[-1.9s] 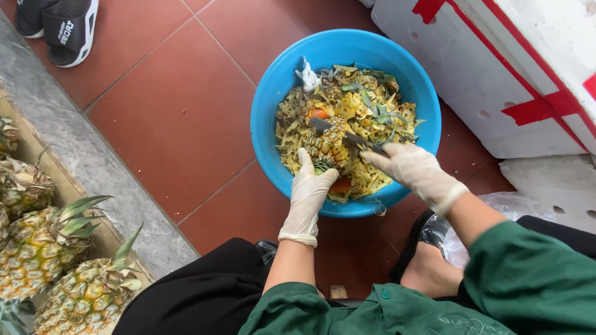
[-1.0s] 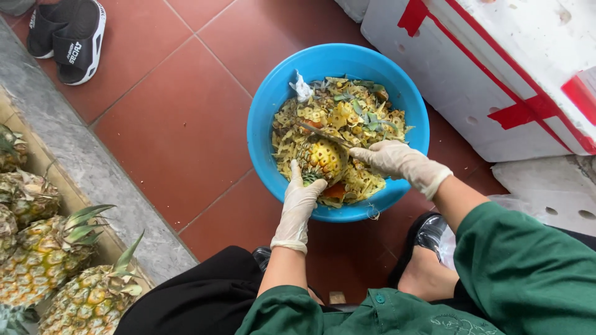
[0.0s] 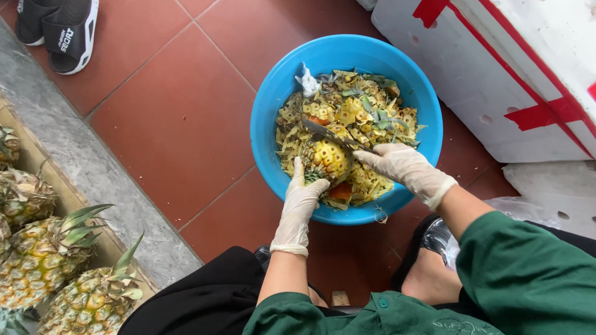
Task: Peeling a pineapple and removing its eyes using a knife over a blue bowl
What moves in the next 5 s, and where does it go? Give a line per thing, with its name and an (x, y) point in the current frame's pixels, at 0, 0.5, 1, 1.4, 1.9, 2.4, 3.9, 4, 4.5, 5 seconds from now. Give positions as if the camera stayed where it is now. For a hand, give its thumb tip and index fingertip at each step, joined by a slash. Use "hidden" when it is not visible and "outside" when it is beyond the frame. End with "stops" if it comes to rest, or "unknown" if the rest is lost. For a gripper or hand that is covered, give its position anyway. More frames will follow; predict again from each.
partly peeled pineapple: (327, 158) (327, 157) (315, 164) (310, 156) (328, 146) (329, 147) (323, 154) (322, 156) (324, 154) (326, 142)
dark-bladed knife: (346, 143) (345, 130) (369, 142) (379, 155) (361, 164) (346, 158) (356, 151) (354, 151) (340, 125) (348, 167)
left hand: (327, 182)/(300, 157) (328, 185)/(300, 159) (312, 186)/(298, 173) (313, 184)/(276, 152) (332, 175)/(292, 148) (329, 178)/(295, 151) (322, 187)/(290, 152) (321, 187)/(289, 152) (324, 188)/(291, 152) (330, 172)/(295, 149)
right hand: (355, 156)/(376, 168) (344, 135)/(360, 162) (378, 149)/(390, 183) (388, 158)/(399, 192) (374, 183)/(392, 194) (354, 173)/(376, 180) (365, 164)/(381, 186) (364, 167)/(384, 182) (343, 132)/(361, 162) (357, 185)/(385, 188)

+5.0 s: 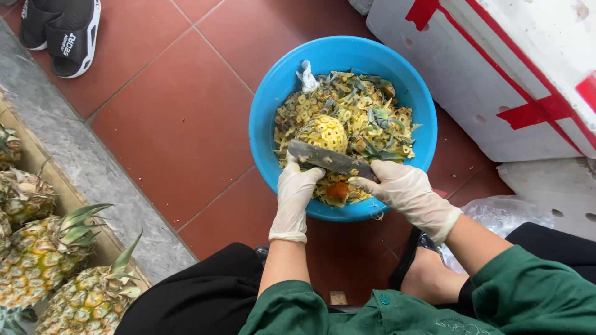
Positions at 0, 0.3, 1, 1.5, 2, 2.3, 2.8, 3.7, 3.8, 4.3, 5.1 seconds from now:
dark-bladed knife: (343, 164) (344, 122) (342, 149) (343, 123) (352, 165) (346, 157) (330, 137) (335, 123) (334, 121) (349, 158) (338, 123)
right hand: (352, 182)/(379, 185) (352, 132)/(369, 159) (346, 163)/(369, 180) (348, 126)/(362, 158) (367, 184)/(390, 185) (357, 176)/(382, 177) (335, 154)/(357, 169) (336, 135)/(355, 157) (342, 128)/(355, 159) (358, 175)/(384, 181) (339, 138)/(358, 158)

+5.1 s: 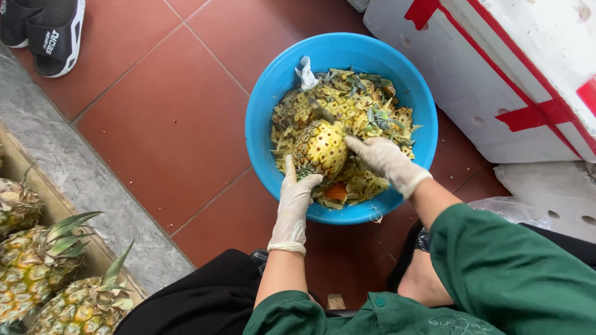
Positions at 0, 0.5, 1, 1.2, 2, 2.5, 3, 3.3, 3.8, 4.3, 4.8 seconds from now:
dark-bladed knife: (337, 124) (359, 140) (345, 161) (338, 156) (337, 139) (350, 159) (339, 131) (348, 154) (348, 153) (330, 131) (338, 121)
left hand: (320, 176)/(289, 155) (322, 176)/(281, 143) (322, 173)/(284, 148) (323, 171)/(288, 149) stops
right hand: (338, 140)/(357, 160) (370, 160)/(383, 179) (351, 178)/(379, 185) (346, 173)/(375, 176) (342, 154)/(365, 168) (360, 181)/(374, 186) (346, 139)/(364, 159) (358, 170)/(381, 182) (363, 171)/(383, 183) (338, 146)/(357, 161) (335, 131)/(353, 158)

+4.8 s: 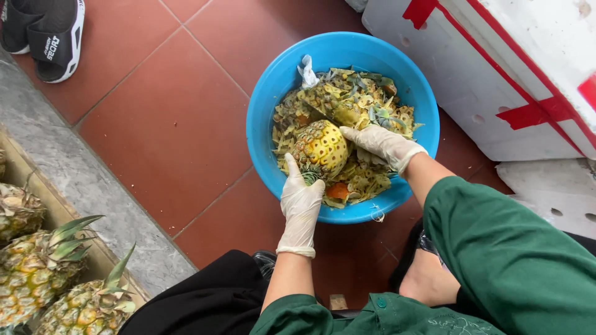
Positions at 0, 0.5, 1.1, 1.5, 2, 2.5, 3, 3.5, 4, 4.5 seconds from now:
dark-bladed knife: (337, 122) (364, 144) (343, 160) (323, 139) (324, 127) (339, 127) (356, 150) (340, 128) (343, 150) (344, 152)
left hand: (319, 183)/(285, 154) (327, 175)/(290, 159) (324, 171)/(307, 167) (324, 175)/(287, 154) (325, 178)/(287, 154) (323, 181)/(287, 156) (326, 168)/(291, 155) (324, 174)/(290, 159) (323, 167)/(294, 159) (322, 168)/(291, 159)
right hand: (335, 131)/(353, 158) (369, 149)/(384, 177) (351, 179)/(381, 179) (329, 155)/(354, 170) (334, 136)/(356, 153) (338, 131)/(358, 160) (365, 170)/(384, 184) (347, 136)/(372, 166) (348, 165)/(367, 183) (354, 167)/(380, 180)

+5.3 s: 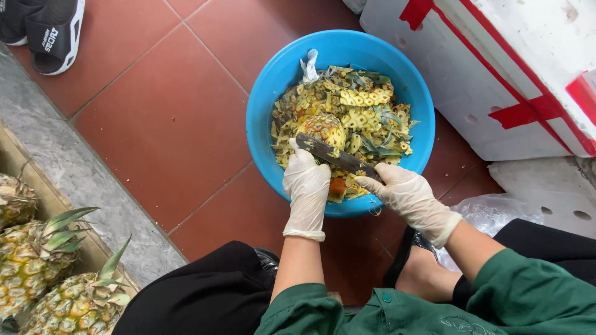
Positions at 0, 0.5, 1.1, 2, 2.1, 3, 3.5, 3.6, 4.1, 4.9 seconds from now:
partly peeled pineapple: (320, 140) (320, 138) (320, 140) (317, 148) (317, 147) (317, 142) (316, 147) (314, 145) (300, 144) (320, 142)
dark-bladed knife: (345, 160) (325, 124) (338, 145) (338, 134) (341, 134) (335, 140) (335, 133) (333, 127) (368, 132) (352, 163)
left hand: (320, 167)/(288, 142) (326, 168)/(291, 146) (318, 170)/(287, 145) (317, 177)/(285, 152) (316, 179)/(285, 153) (324, 166)/(285, 150) (319, 171)/(285, 153) (318, 170)/(283, 151) (300, 172)/(262, 140) (320, 171)/(284, 148)
right hand: (358, 179)/(380, 185) (328, 132)/(348, 151) (344, 159)/(369, 172) (347, 143)/(367, 167) (352, 146)/(369, 170) (342, 158)/(366, 172) (339, 145)/(357, 163) (340, 135)/(358, 156) (379, 144)/(388, 181) (366, 185)/(386, 193)

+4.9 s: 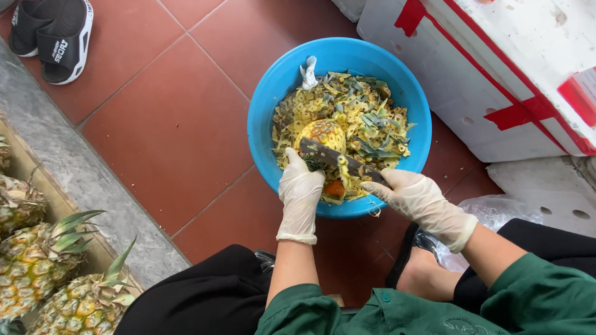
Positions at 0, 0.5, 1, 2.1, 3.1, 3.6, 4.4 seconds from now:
dark-bladed knife: (350, 164) (339, 154) (349, 156) (348, 118) (334, 140) (343, 166) (330, 130)
right hand: (364, 184)/(385, 193) (347, 168)/(375, 177) (358, 171)/(381, 186) (354, 121)/(359, 151) (337, 154)/(361, 173) (353, 185)/(378, 192) (337, 142)/(354, 160)

